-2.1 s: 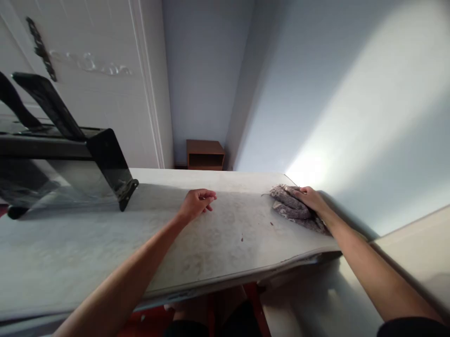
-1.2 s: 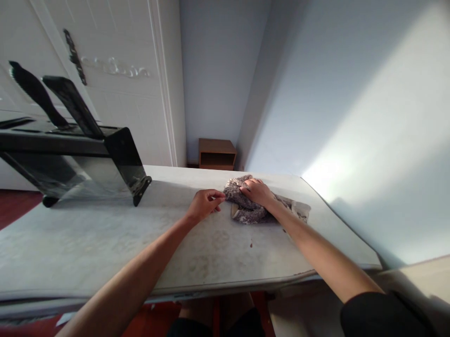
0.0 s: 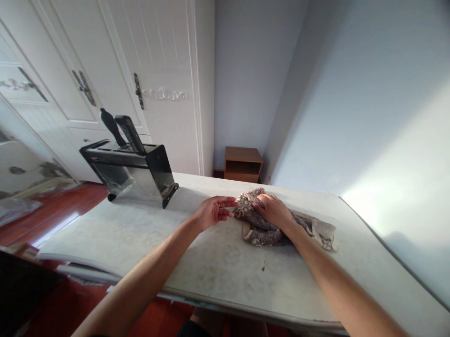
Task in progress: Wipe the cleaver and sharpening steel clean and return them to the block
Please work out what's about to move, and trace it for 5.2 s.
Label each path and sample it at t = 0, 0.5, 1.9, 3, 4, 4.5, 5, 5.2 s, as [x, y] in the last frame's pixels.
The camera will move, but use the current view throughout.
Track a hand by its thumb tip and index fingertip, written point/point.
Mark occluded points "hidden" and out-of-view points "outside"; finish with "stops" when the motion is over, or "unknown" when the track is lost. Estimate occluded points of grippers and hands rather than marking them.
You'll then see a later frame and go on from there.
gray-brown cloth: [264, 227] [265, 226] hidden [264, 223] [264, 223] [266, 225] [267, 234] [270, 240]
black-handled cleaver: [139, 150] [139, 150] [139, 150] [135, 144] [103, 113] [60, 31] [208, 119] [230, 145]
left hand: [226, 199]/[236, 200] [222, 205]/[225, 190] [79, 166]/[85, 182] [139, 139]/[131, 129] [106, 71]/[96, 55] outside [200, 43]/[199, 33] [225, 92]/[208, 75]

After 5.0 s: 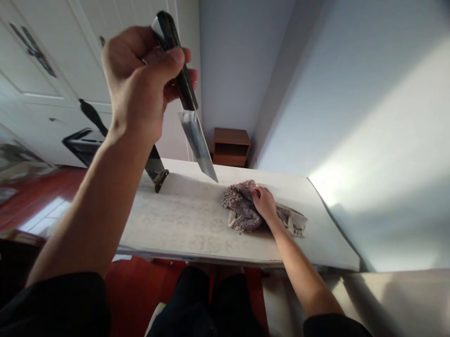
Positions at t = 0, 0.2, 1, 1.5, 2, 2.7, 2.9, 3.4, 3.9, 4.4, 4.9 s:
gray-brown cloth: [246, 210] [247, 214] [249, 221] [249, 225] [250, 224] [250, 199] [238, 201] [236, 211] [245, 218] [243, 215] [238, 207]
black-handled cleaver: [192, 124] [211, 144] [241, 185] [245, 193] [239, 196] [226, 176] [226, 175] [229, 174] [230, 176] stops
left hand: [181, 60]/[179, 48] [206, 103]/[190, 84] [216, 178]/[202, 168] [217, 200]/[206, 197] [230, 223]/[227, 220] [225, 195]/[219, 195] stops
right hand: [252, 191]/[251, 191] [244, 205]/[251, 194] [260, 197]/[258, 195] [265, 199]/[261, 199] [260, 196]/[256, 195] [262, 180]/[262, 181] [240, 180]/[243, 180] [227, 195]/[222, 180] [233, 199]/[226, 194] [238, 183]/[242, 192] [238, 183]/[238, 180]

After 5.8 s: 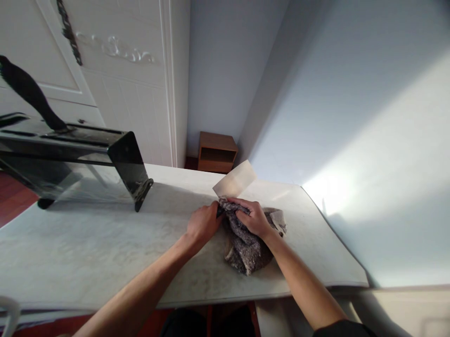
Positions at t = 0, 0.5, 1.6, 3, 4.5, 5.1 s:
gray-brown cloth: [247, 244] [252, 238] [244, 234] [260, 219] [254, 247] [253, 238]
black-handled cleaver: [229, 185] [228, 188] [248, 188] [226, 193] [232, 185] [231, 189]
left hand: [222, 213]/[216, 213] [226, 210]/[218, 212] [226, 216]/[222, 217] [215, 206]/[207, 210] [227, 204]/[220, 214] [224, 209]/[217, 212]
right hand: [238, 212]/[226, 199] [246, 203]/[239, 197] [241, 204]/[236, 190] [270, 187]/[268, 177] [238, 213]/[233, 206] [249, 197]/[247, 196]

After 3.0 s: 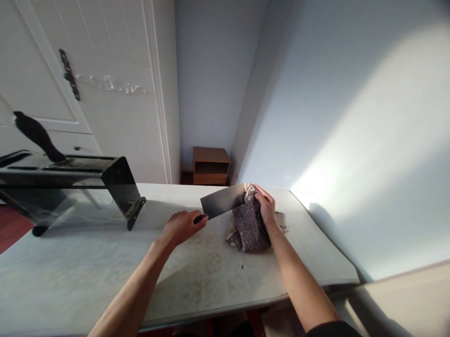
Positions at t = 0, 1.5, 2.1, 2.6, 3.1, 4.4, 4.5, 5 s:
gray-brown cloth: [250, 227] [243, 253] [243, 245] [245, 221] [238, 229] [239, 252] [241, 251] [240, 237]
black-handled cleaver: [216, 204] [219, 196] [219, 200] [216, 201] [204, 188] [222, 200] [218, 202] [219, 214]
left hand: [205, 218]/[199, 222] [215, 214]/[211, 225] [214, 220]/[208, 224] [209, 222]/[205, 226] [208, 210]/[198, 220] [213, 235]/[197, 235] [212, 233]/[197, 233] [214, 233]/[194, 236]
right hand: [256, 194]/[254, 185] [226, 222]/[222, 215] [236, 205]/[235, 205] [256, 191]/[252, 189] [246, 197]/[245, 195] [226, 227]/[212, 219] [228, 224]/[216, 218] [242, 206]/[238, 199]

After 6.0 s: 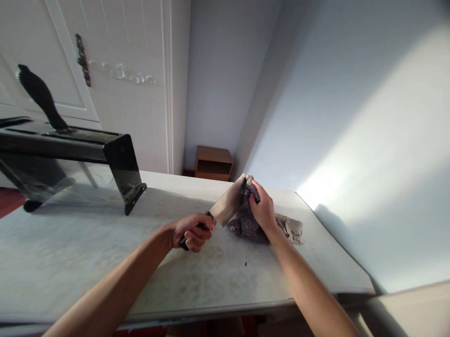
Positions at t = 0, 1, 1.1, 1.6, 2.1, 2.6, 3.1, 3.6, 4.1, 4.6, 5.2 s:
gray-brown cloth: [249, 219] [260, 223] [260, 223] [254, 232] [247, 243] [246, 246] [240, 238] [239, 245] [242, 250] [239, 249] [237, 248]
black-handled cleaver: [224, 207] [229, 213] [229, 211] [225, 200] [224, 191] [225, 186] [229, 183] [221, 173] [236, 183] [220, 173] [228, 176]
left hand: [213, 230]/[199, 226] [220, 230]/[197, 231] [219, 228]/[196, 229] [215, 216]/[200, 224] [216, 206]/[206, 218] [211, 194]/[212, 216] [227, 208]/[220, 216] [204, 188]/[208, 210] [213, 193]/[213, 218] [198, 186]/[209, 209] [219, 207]/[215, 204]
right hand: [252, 195]/[251, 180] [266, 194]/[260, 187] [264, 194]/[258, 190] [256, 200]/[249, 193] [239, 210]/[236, 204] [232, 210]/[230, 205] [237, 201]/[237, 199] [236, 209]/[232, 203] [239, 210]/[230, 204] unknown

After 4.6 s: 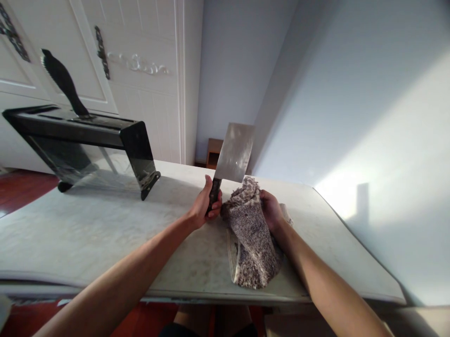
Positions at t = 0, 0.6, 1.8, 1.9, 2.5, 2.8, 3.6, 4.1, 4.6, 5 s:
gray-brown cloth: [250, 240] [247, 238] [247, 231] [246, 232] [247, 236] [247, 236] [246, 231] stops
black-handled cleaver: [231, 162] [240, 166] [266, 167] [264, 165] [259, 173] [259, 171] [255, 174] [246, 179] [241, 179] [230, 178]
left hand: [209, 175]/[220, 198] [230, 197]/[226, 194] [229, 204]/[233, 198] [230, 206]/[231, 199] [230, 209]/[231, 206] [233, 210]/[234, 203] [233, 200]/[233, 198] [222, 187]/[218, 187] [218, 186]/[219, 172] [209, 178]/[207, 169]

